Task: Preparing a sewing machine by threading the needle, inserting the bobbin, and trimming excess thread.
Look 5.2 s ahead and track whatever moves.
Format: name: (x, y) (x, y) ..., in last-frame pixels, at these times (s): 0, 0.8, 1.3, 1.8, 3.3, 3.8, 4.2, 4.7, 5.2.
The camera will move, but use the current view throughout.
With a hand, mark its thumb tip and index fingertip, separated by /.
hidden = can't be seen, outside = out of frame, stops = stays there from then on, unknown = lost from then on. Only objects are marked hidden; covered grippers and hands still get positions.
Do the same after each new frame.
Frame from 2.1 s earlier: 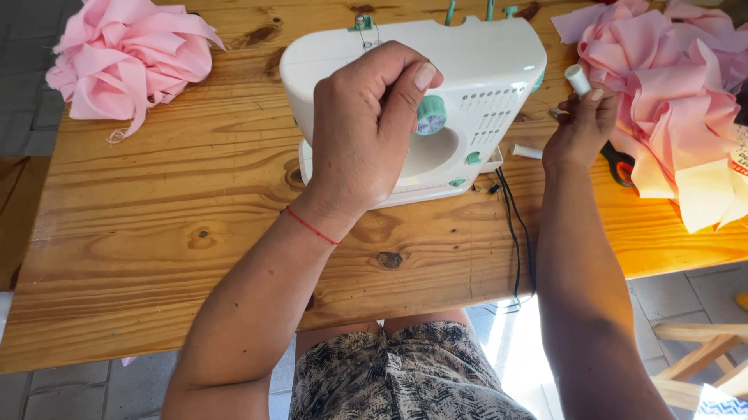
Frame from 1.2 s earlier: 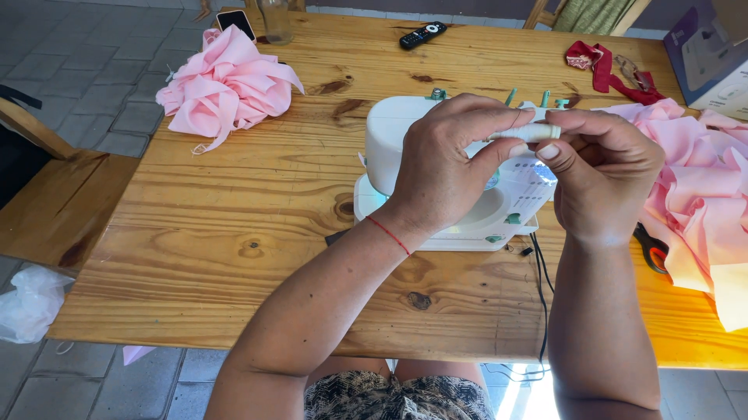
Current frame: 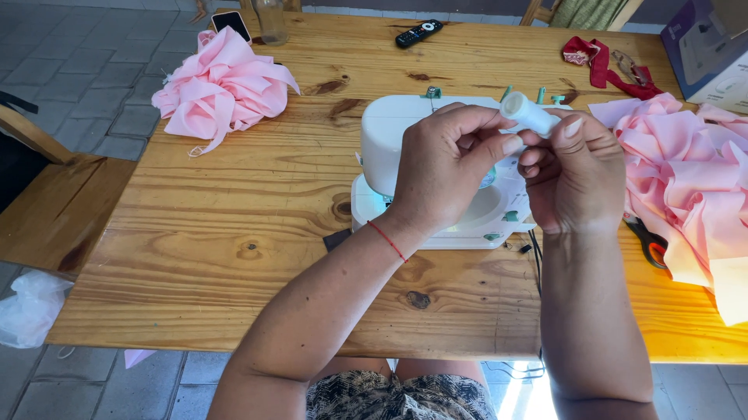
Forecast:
white thread spool: (529, 114) (513, 151) (527, 82) (527, 66) (520, 72) stops
strand of sewing thread: hidden hidden hidden hidden (533, 70) (523, 119) (510, 118) (514, 108) (555, 105)
left hand: (515, 135)/(513, 131) (503, 132)/(502, 138) (491, 113)/(490, 125) (511, 68)/(507, 86) (476, 82)/(493, 96) (508, 118)/(507, 148) (497, 101)/(484, 121) (498, 101)/(493, 101) (574, 129)/(626, 66)
right hand: (566, 119)/(547, 121) (550, 140)/(527, 133) (542, 74)/(549, 50) (540, 45)/(525, 23) (574, 60)/(557, 48) (511, 82)/(505, 102) (521, 106)/(513, 108) (515, 127)/(507, 121) (547, 126)/(542, 150)

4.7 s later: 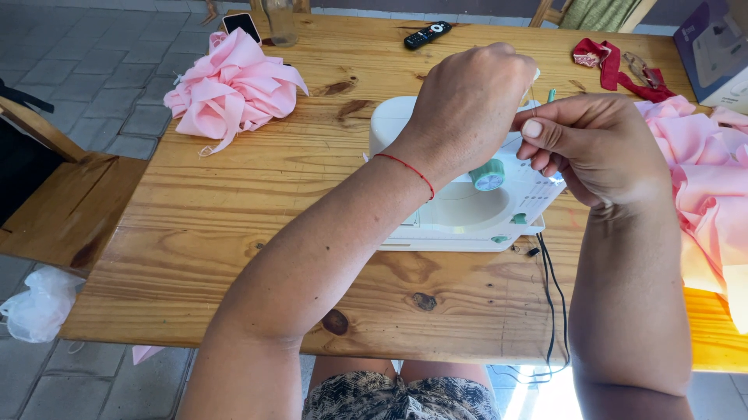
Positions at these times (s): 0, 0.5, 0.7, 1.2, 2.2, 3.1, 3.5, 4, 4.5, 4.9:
strand of sewing thread: (522, 110) (564, 107) (563, 117) (565, 96) (531, 104) (538, 89) (533, 92) (553, 98) (557, 114) (471, 131)
left hand: (506, 102)/(501, 103) (584, 131)/(637, 68) (574, 129)/(577, 128) (552, 100)/(545, 111) (522, 113)/(555, 113) (523, 96)/(526, 115) (531, 89)/(533, 92) (524, 92)/(527, 83) (495, 94)/(506, 104) (443, 118)/(444, 105)
right hand: (524, 129)/(516, 123) (556, 128)/(550, 152) (564, 127)/(555, 127) (589, 93)/(589, 93) (544, 121)/(534, 123) (550, 82)/(542, 76) (532, 99)/(545, 91) (590, 81)/(590, 92) (610, 126)/(610, 131) (529, 205)/(523, 180)

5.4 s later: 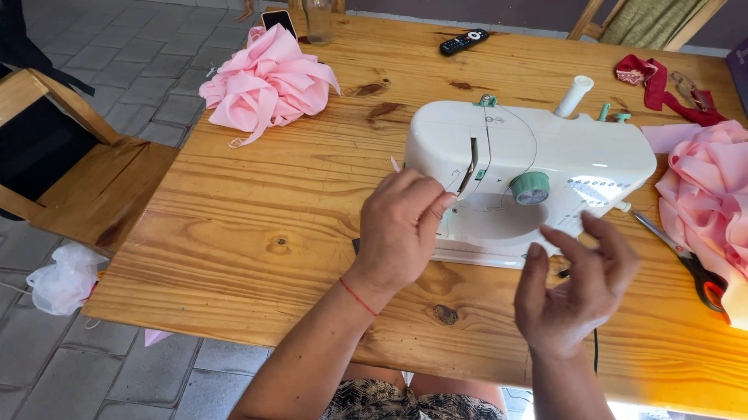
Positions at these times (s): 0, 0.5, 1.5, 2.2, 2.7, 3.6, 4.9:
strand of sewing thread: (487, 157) (419, 204) (451, 290) (466, 219) (459, 194) (460, 184) (455, 224)
left hand: (446, 193)/(432, 213) (320, 204)/(323, 243) (432, 241)/(470, 230) (443, 314)/(447, 333) (445, 188)/(455, 195) (445, 171)/(455, 182) (429, 315)/(447, 297)
right hand: (543, 243)/(549, 230) (543, 232)/(544, 223) (450, 376)/(420, 378) (464, 239)/(449, 230) (631, 232)/(603, 218) (646, 167)/(641, 154) (458, 228)/(463, 221)

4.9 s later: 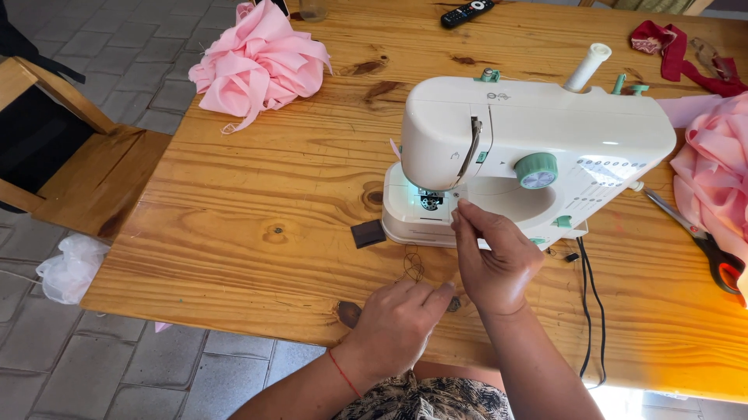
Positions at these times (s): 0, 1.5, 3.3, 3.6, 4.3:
scissors with black and red handles: (702, 239) (702, 239) hidden (670, 263) (529, 301)
strand of sewing thread: (457, 210) (444, 247) (434, 265) (441, 264) (440, 257)
left hand: (430, 304)/(448, 286) (430, 246)/(450, 230) (432, 299)/(442, 296) (441, 302)/(449, 299) (437, 313)/(445, 311)
right hand: (460, 214)/(464, 207) (444, 260)/(441, 256) unknown

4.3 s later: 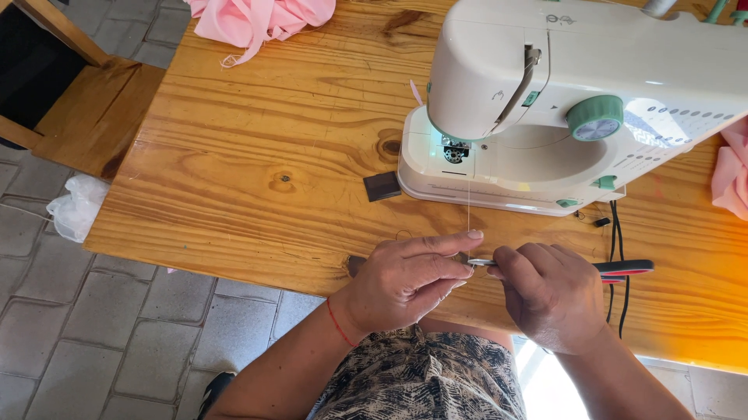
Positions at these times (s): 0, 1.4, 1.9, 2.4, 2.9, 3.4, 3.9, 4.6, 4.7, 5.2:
scissors with black and red handles: (573, 270) (563, 244) stops
strand of sewing thread: (469, 216) (470, 203) (465, 184) (458, 171) (456, 172) (464, 172) (468, 174) (466, 165) stops
left hand: (461, 275)/(470, 274) (454, 220)/(468, 207) (461, 191)/(461, 187) (447, 169)/(451, 167) (444, 169)/(449, 167) (457, 175)/(461, 170) (463, 176)/(466, 171) (462, 168)/(468, 160) stops
right hand: (501, 255)/(506, 262) (472, 204)/(474, 211) (472, 178)/(472, 188) (527, 114)/(521, 94) (506, 115)/(502, 112) (462, 184)/(471, 165) (475, 173)/(475, 174) (477, 195)/(472, 173) stops

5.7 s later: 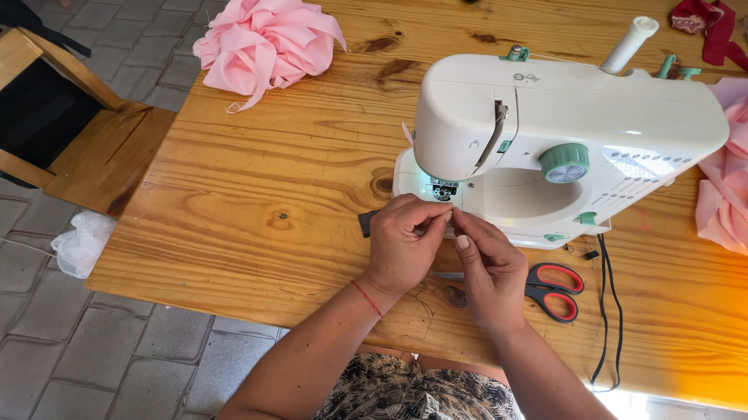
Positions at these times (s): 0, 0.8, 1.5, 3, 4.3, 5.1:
strand of sewing thread: (452, 207) (451, 192) (447, 189) (451, 187) (437, 181) (449, 183)
left hand: (448, 210)/(452, 204) (444, 202)/(450, 188) (460, 208)/(445, 187) (458, 205)/(442, 188) (422, 169)/(425, 166) (444, 169)/(436, 169)
right hand: (462, 235)/(457, 213) (473, 216)/(455, 188) (468, 205)/(451, 188) (470, 205)/(455, 185) (484, 196)/(472, 187) (482, 199)/(472, 187)

